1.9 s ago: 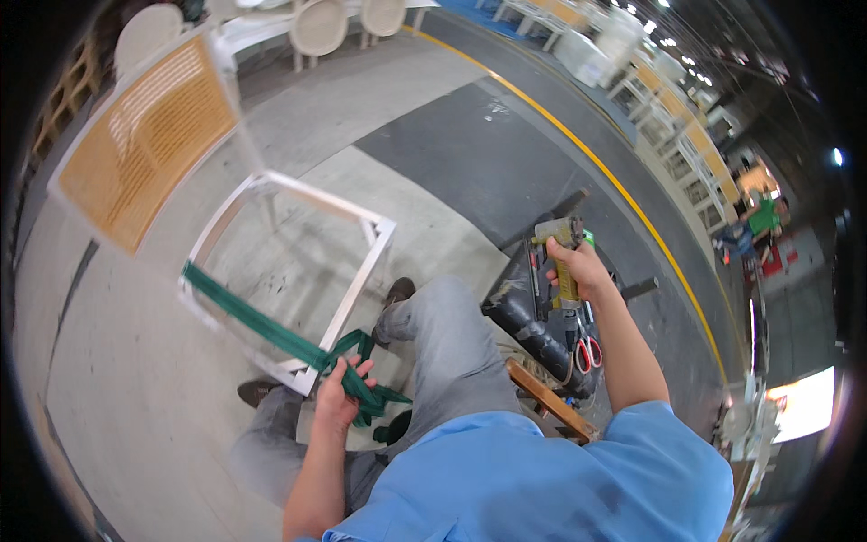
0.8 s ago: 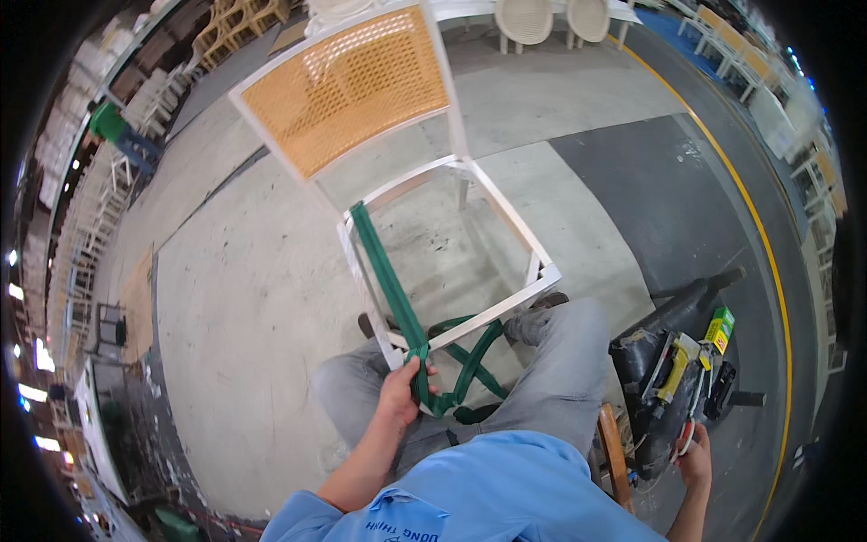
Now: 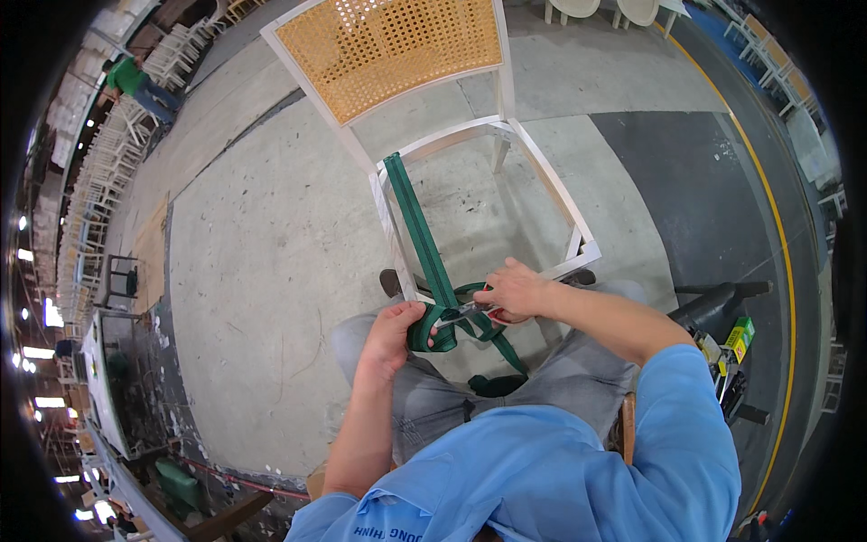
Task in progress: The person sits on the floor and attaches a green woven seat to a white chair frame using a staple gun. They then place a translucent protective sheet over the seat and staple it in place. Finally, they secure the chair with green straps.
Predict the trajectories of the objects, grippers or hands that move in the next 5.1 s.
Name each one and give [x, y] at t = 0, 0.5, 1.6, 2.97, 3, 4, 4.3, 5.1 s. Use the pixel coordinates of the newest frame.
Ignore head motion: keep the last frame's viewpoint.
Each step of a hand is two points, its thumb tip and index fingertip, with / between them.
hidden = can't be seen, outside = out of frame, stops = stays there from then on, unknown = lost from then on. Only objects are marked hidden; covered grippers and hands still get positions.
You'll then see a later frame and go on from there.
red-handled scissors: [478, 312] [477, 326] [681, 419] [689, 421] stops
green webbing strap: [433, 325] [450, 339] [497, 299] [521, 327] [523, 328] [522, 272] [519, 248] [528, 252]
left hand: [420, 303]/[430, 310] [448, 329]/[457, 326] [509, 324]/[503, 312] [516, 311]/[520, 308] [514, 309]/[518, 308] [501, 209]/[497, 208] [488, 168]/[484, 171] [495, 177]/[492, 168]
right hand: [495, 320]/[485, 302] [477, 332]/[469, 315] [684, 422]/[697, 413] [528, 297]/[524, 292] [530, 298]/[527, 292] [519, 299]/[516, 278] [529, 249]/[536, 226] [506, 191]/[505, 169]

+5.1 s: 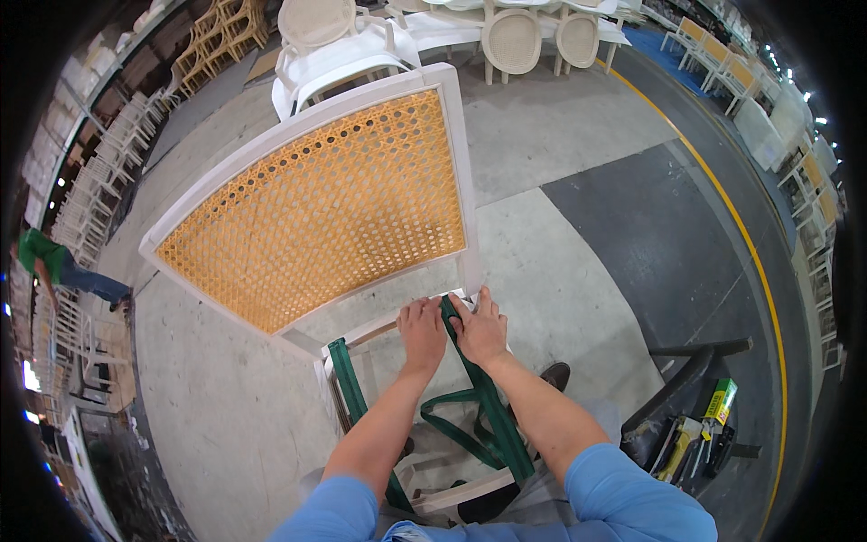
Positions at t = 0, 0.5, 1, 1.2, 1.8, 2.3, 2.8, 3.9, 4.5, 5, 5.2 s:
yellow pneumatic staple gun: [676, 449] [676, 449] [682, 439] [687, 435] [484, 321] [467, 312] [462, 312] [464, 314] [702, 417] [671, 452] [671, 452]
green webbing strap: [485, 383] [484, 387] [484, 389] [483, 385] [490, 382] [491, 380] [487, 382] [499, 376] [460, 399] [442, 393] [449, 389]
left hand: [441, 309]/[437, 297] [437, 319]/[441, 293] [439, 317]/[439, 292] [439, 318]/[441, 293] [452, 316]/[451, 291] [451, 317]/[451, 293] [450, 326]/[441, 307] [477, 328]/[477, 328] [478, 451]/[493, 459] [465, 456]/[479, 457] [471, 439]/[487, 437]
right hand: [454, 320]/[451, 294] [490, 329]/[496, 304] [672, 444]/[682, 440] [674, 442]/[687, 426] [475, 300]/[484, 306] [451, 290]/[463, 298] [448, 292]/[459, 304] [451, 296]/[462, 302] [699, 380]/[693, 382] [671, 422]/[668, 431] [701, 429]/[706, 430]

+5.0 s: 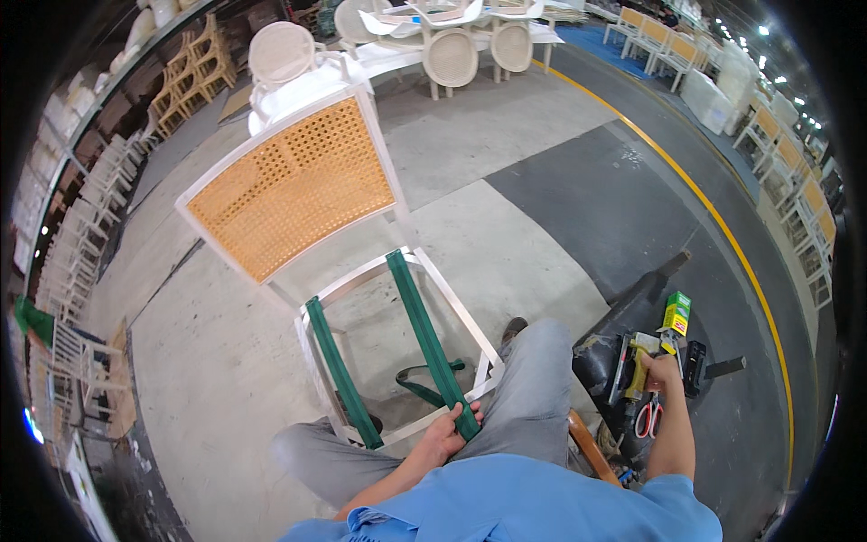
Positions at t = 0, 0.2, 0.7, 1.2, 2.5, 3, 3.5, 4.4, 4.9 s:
green webbing strap: [432, 346] [437, 342] [459, 332] [438, 319] [432, 320] [422, 334] [423, 334] [422, 335] [423, 311]
left hand: [459, 399]/[472, 401] [462, 385]/[476, 383] [494, 384]/[506, 388] [475, 369]/[451, 365] [481, 373]/[451, 379] [478, 384]/[465, 385] [476, 388]/[466, 383] [459, 355]/[462, 354] [469, 327]/[479, 328]
right hand: [644, 350]/[645, 362] [674, 351]/[682, 354] [490, 357]/[493, 364] [481, 380]/[489, 383] [483, 360]/[474, 356] [486, 367]/[478, 364] [487, 367]/[480, 366] [474, 381]/[469, 383] [625, 355]/[631, 357]

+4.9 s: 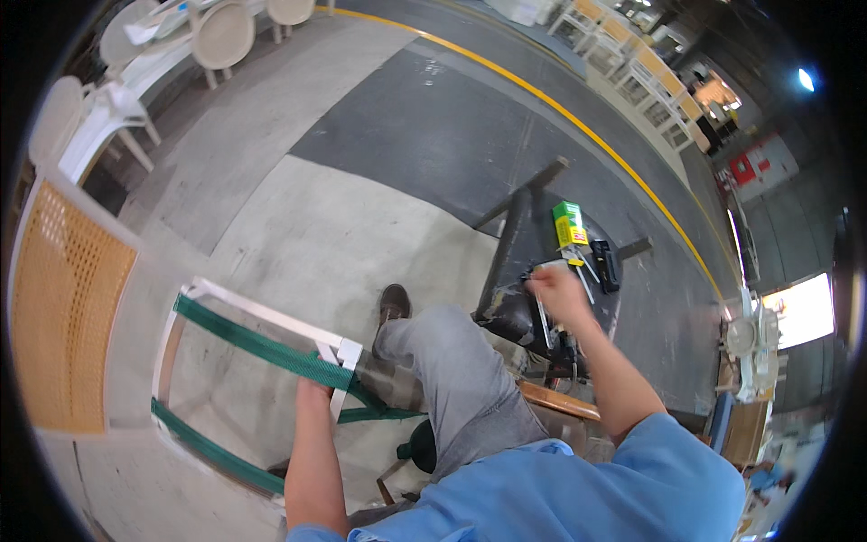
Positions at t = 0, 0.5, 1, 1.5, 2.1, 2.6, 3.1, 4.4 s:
yellow pneumatic staple gun: [553, 301] [560, 280] [386, 367] [381, 373] [405, 356] [410, 362] [387, 368] [447, 324]
green webbing strap: [271, 350] [287, 331] [292, 319] [290, 316] [287, 318] [276, 332] [286, 352] [288, 347]
left hand: [328, 340]/[339, 333] [323, 336]/[336, 325] [334, 330]/[345, 320] [342, 328]/[350, 323] [354, 353]/[352, 358] [376, 381]/[344, 367] [323, 368]/[338, 362] [315, 378]/[328, 374]
right hand: [522, 295]/[530, 292] [547, 290]/[545, 264] [378, 380]/[388, 369] [378, 386]/[387, 372] [387, 368]/[397, 359] [392, 367]/[398, 359] [370, 376]/[379, 365] [429, 320]/[427, 312]

